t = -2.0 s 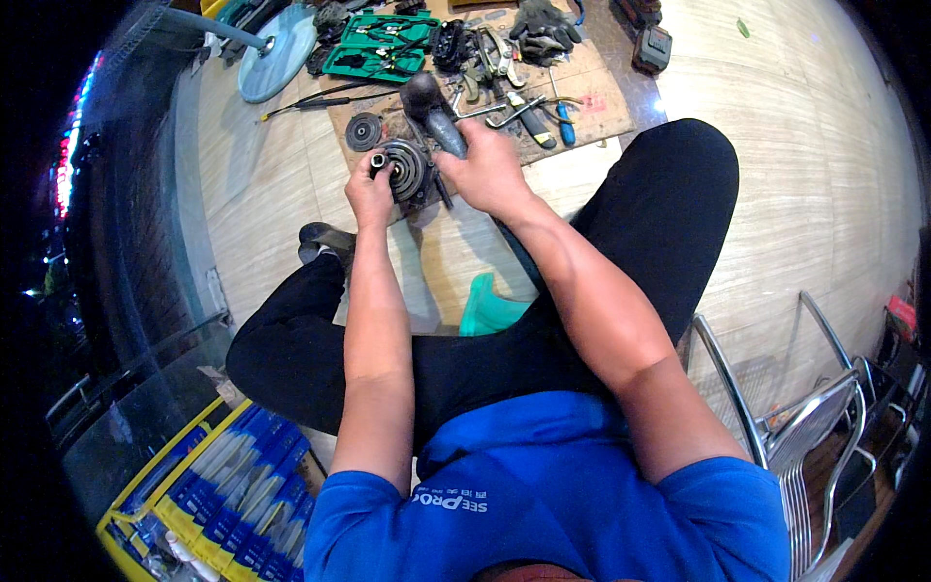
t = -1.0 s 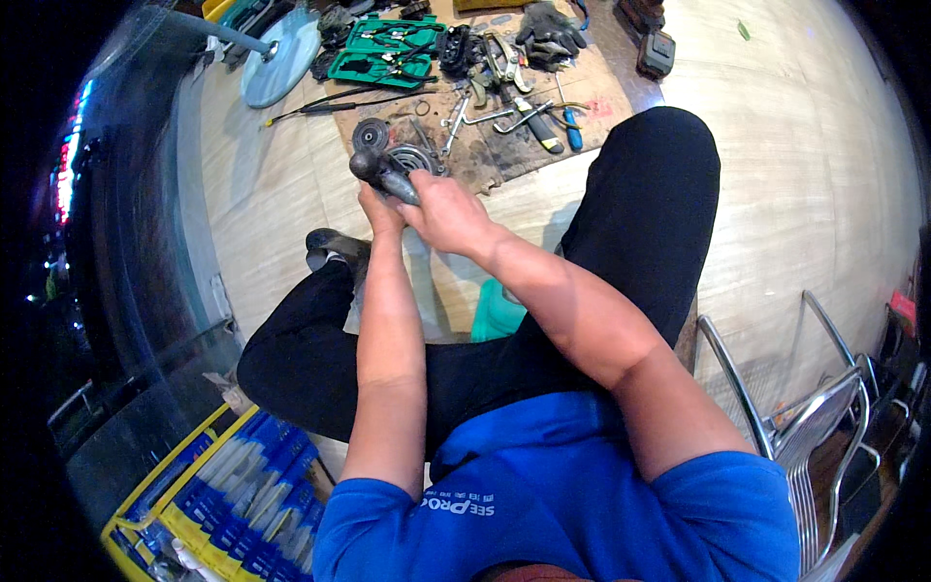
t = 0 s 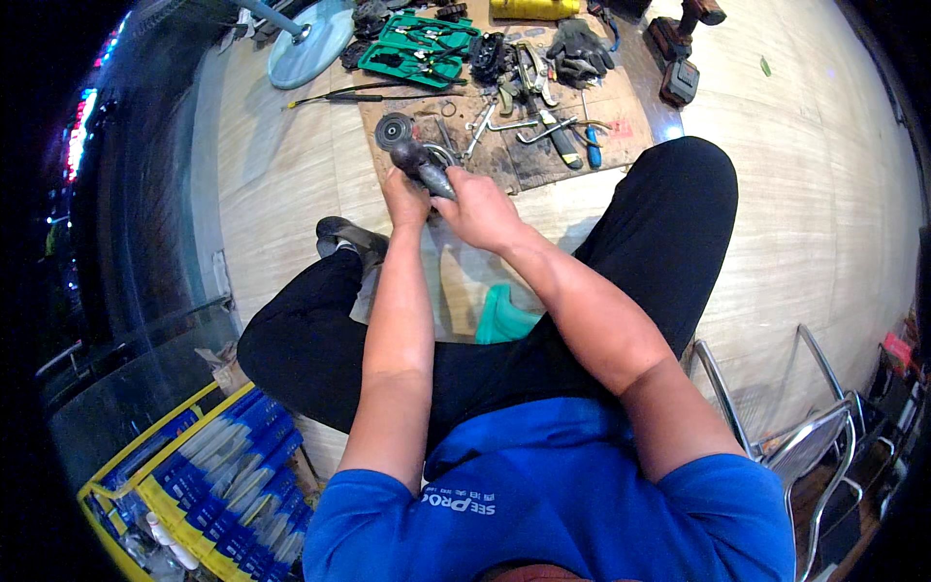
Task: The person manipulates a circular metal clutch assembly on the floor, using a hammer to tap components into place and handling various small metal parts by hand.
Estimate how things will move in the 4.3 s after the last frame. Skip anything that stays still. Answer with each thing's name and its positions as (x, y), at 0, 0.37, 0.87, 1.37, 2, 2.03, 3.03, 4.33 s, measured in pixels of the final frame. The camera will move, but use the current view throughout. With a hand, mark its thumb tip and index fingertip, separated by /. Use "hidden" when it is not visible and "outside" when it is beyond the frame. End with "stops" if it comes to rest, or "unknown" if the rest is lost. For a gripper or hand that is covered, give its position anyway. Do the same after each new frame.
ball-peen hammer with long metal handle: (431, 175) (483, 140) (491, 141) (468, 160) (449, 181) (448, 181) (450, 178) (490, 143)
cylindrical steel socket: hidden (405, 164) (412, 172) (423, 172) hidden hidden hidden (385, 174)
left hand: (420, 173)/(414, 159) (420, 167)/(414, 156) (426, 173)/(418, 162) (428, 175)/(425, 161) (434, 179)/(429, 161) (432, 180)/(429, 163) (426, 182)/(429, 167) (399, 172)/(389, 166)
right hand: (438, 202)/(452, 187) (473, 164)/(493, 152) (480, 164)/(497, 152) (469, 188)/(482, 171) (455, 208)/(467, 190) (455, 208)/(467, 190) (452, 204)/(466, 187) (477, 162)/(492, 155)

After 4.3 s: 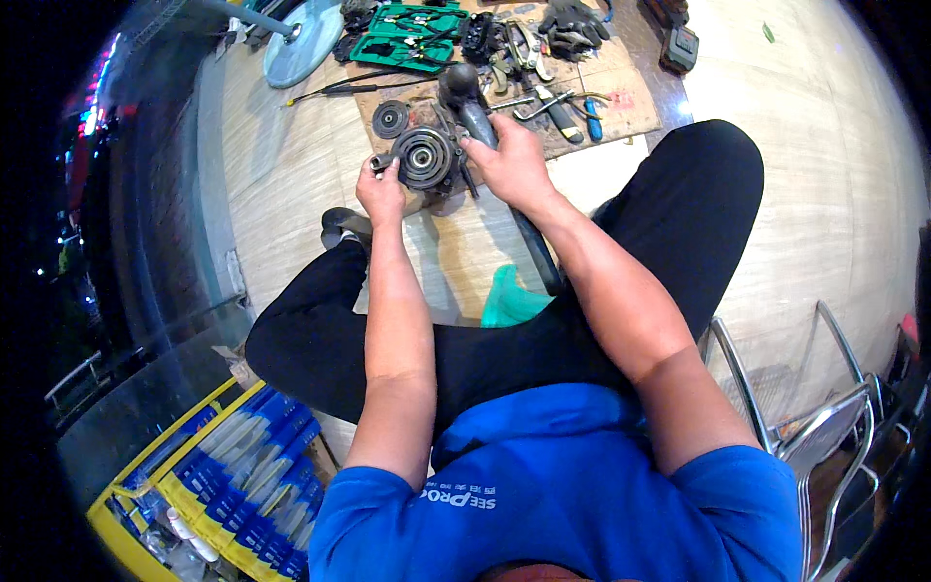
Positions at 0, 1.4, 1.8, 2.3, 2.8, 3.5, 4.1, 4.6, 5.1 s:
ball-peen hammer with long metal handle: (476, 122) (414, 183) (403, 188) (418, 179) (411, 186) stops
left hand: (394, 160)/(384, 155) (412, 170)/(400, 157) (396, 168)/(397, 160) (385, 169)/(396, 162) (397, 169)/(398, 160) (413, 174)/(403, 161) (410, 175)/(399, 162) (397, 171)/(396, 161) (400, 168)/(399, 159)
right hand: (463, 142)/(480, 134) (424, 206)/(435, 189) (418, 210)/(432, 192) (424, 210)/(437, 191) stops

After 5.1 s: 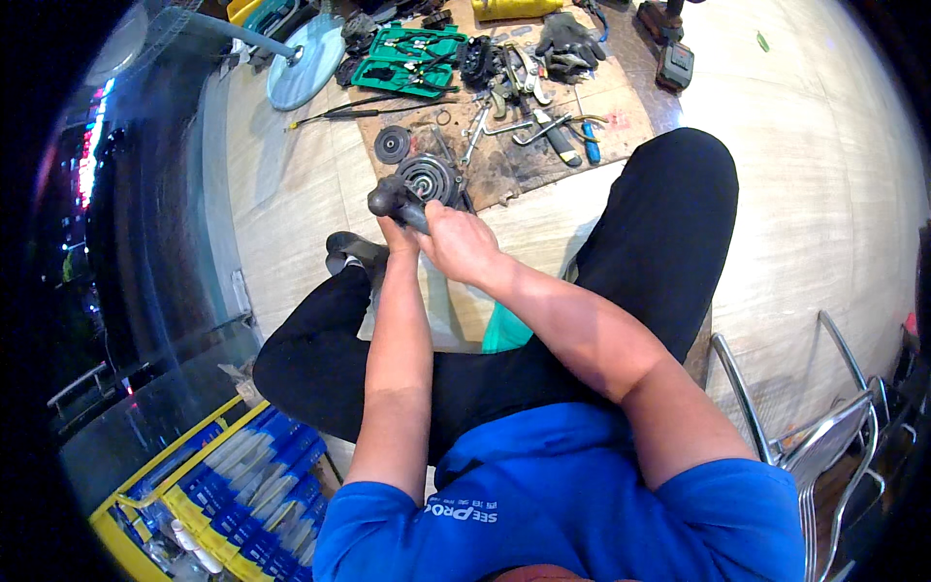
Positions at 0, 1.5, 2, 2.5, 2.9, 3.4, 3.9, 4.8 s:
ball-peen hammer with long metal handle: (412, 214) (500, 137) (469, 155) (426, 211) (420, 218) (401, 233) (417, 220) (421, 219)
left hand: (402, 195)/(400, 186) (414, 195)/(403, 186) (421, 198)/(412, 187) (426, 203)/(412, 184) (420, 200)/(412, 187) (409, 208)/(401, 197) (427, 201)/(413, 195) (425, 202)/(414, 196)
right hand: (422, 237)/(440, 223) (482, 156)/(498, 163) (461, 179)/(479, 175) (438, 234)/(450, 220) (436, 239)/(445, 228) (423, 250)/(437, 235) stops

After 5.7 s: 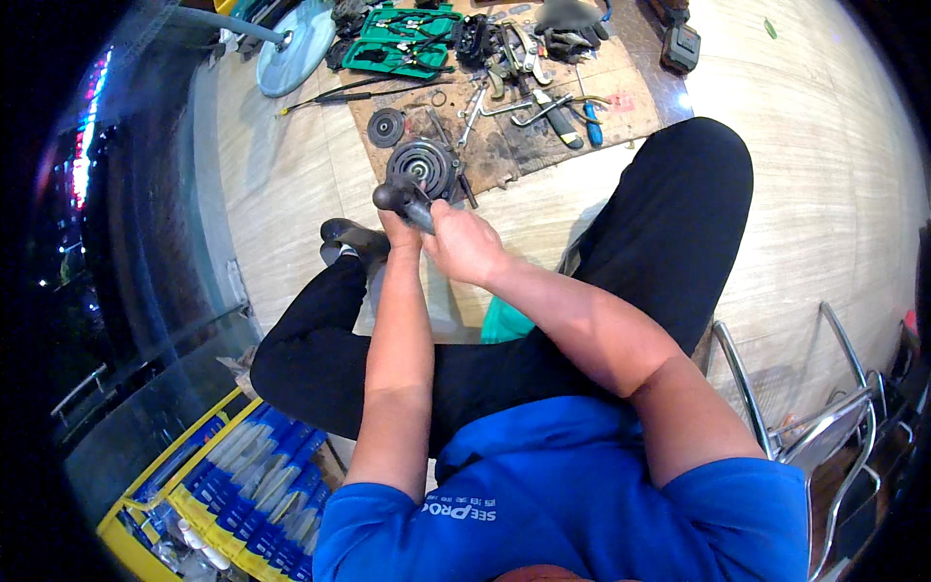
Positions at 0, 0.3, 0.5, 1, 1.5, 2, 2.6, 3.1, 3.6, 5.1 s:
ball-peen hammer with long metal handle: (416, 212) (416, 209) (413, 211) (443, 159) (526, 108) (455, 154) (401, 194) stops
cylindrical steel socket: hidden hidden hidden (381, 181) (389, 166) (402, 166) hidden hidden hidden hidden
left hand: (423, 185)/(411, 179) (422, 190)/(409, 180) (424, 184)/(410, 176) (398, 176)/(387, 169) (404, 165)/(393, 156) (410, 167)/(401, 155) (404, 169)/(396, 163) (398, 161)/(397, 161) (409, 166)/(400, 164) (398, 163)/(395, 164)
right hand: (427, 238)/(442, 221) (424, 238)/(439, 222) (426, 235)/(441, 220) (439, 186)/(456, 177) (511, 130)/(527, 133) (456, 183)/(475, 171) (419, 222)/(431, 208) stops

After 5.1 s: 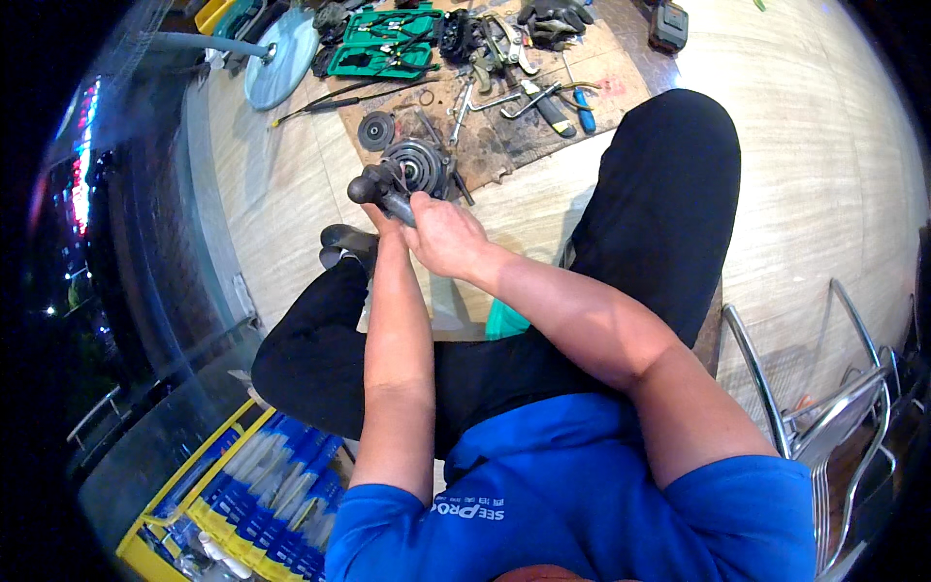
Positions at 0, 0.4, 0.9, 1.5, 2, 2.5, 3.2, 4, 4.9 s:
ball-peen hammer with long metal handle: (394, 204) (402, 209) (406, 199) (403, 204) (415, 175) (463, 131) (406, 189) (400, 213) (401, 218)
left hand: (389, 166)/(387, 167) (411, 163)/(391, 158) (413, 168)/(407, 162) (383, 165)/(393, 158) (400, 172)/(387, 163) (387, 179)/(372, 175) (402, 189)/(388, 180) (378, 190)/(387, 179) (408, 180)/(397, 177)
right hand: (408, 230)/(425, 214) (416, 236)/(431, 220) (418, 225)/(434, 208) (419, 228)/(434, 211) (422, 203)/(440, 188) (452, 152)/(470, 150) (415, 214)/(430, 195) (415, 239)/(427, 220) (417, 239)/(429, 221)

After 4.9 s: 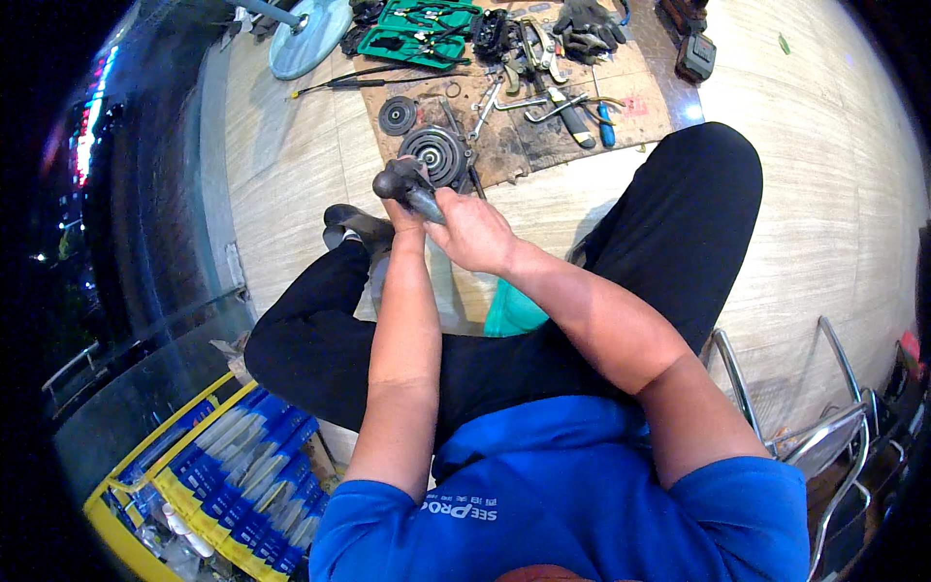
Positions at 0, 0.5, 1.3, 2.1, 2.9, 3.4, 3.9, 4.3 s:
ball-peen hammer with long metal handle: (420, 201) (433, 189) (494, 129) (459, 141) (463, 148) (467, 153) stops
left hand: (426, 166)/(416, 162) (417, 173)/(410, 162) (432, 141)/(423, 125) (437, 144)/(429, 126) (444, 145)/(436, 127) (439, 144)/(435, 126) stops
right hand: (433, 224)/(447, 208) (440, 212)/(454, 198) (482, 155)/(500, 148) (454, 167)/(474, 154) (455, 171)/(474, 159) (457, 178)/(474, 167) stops

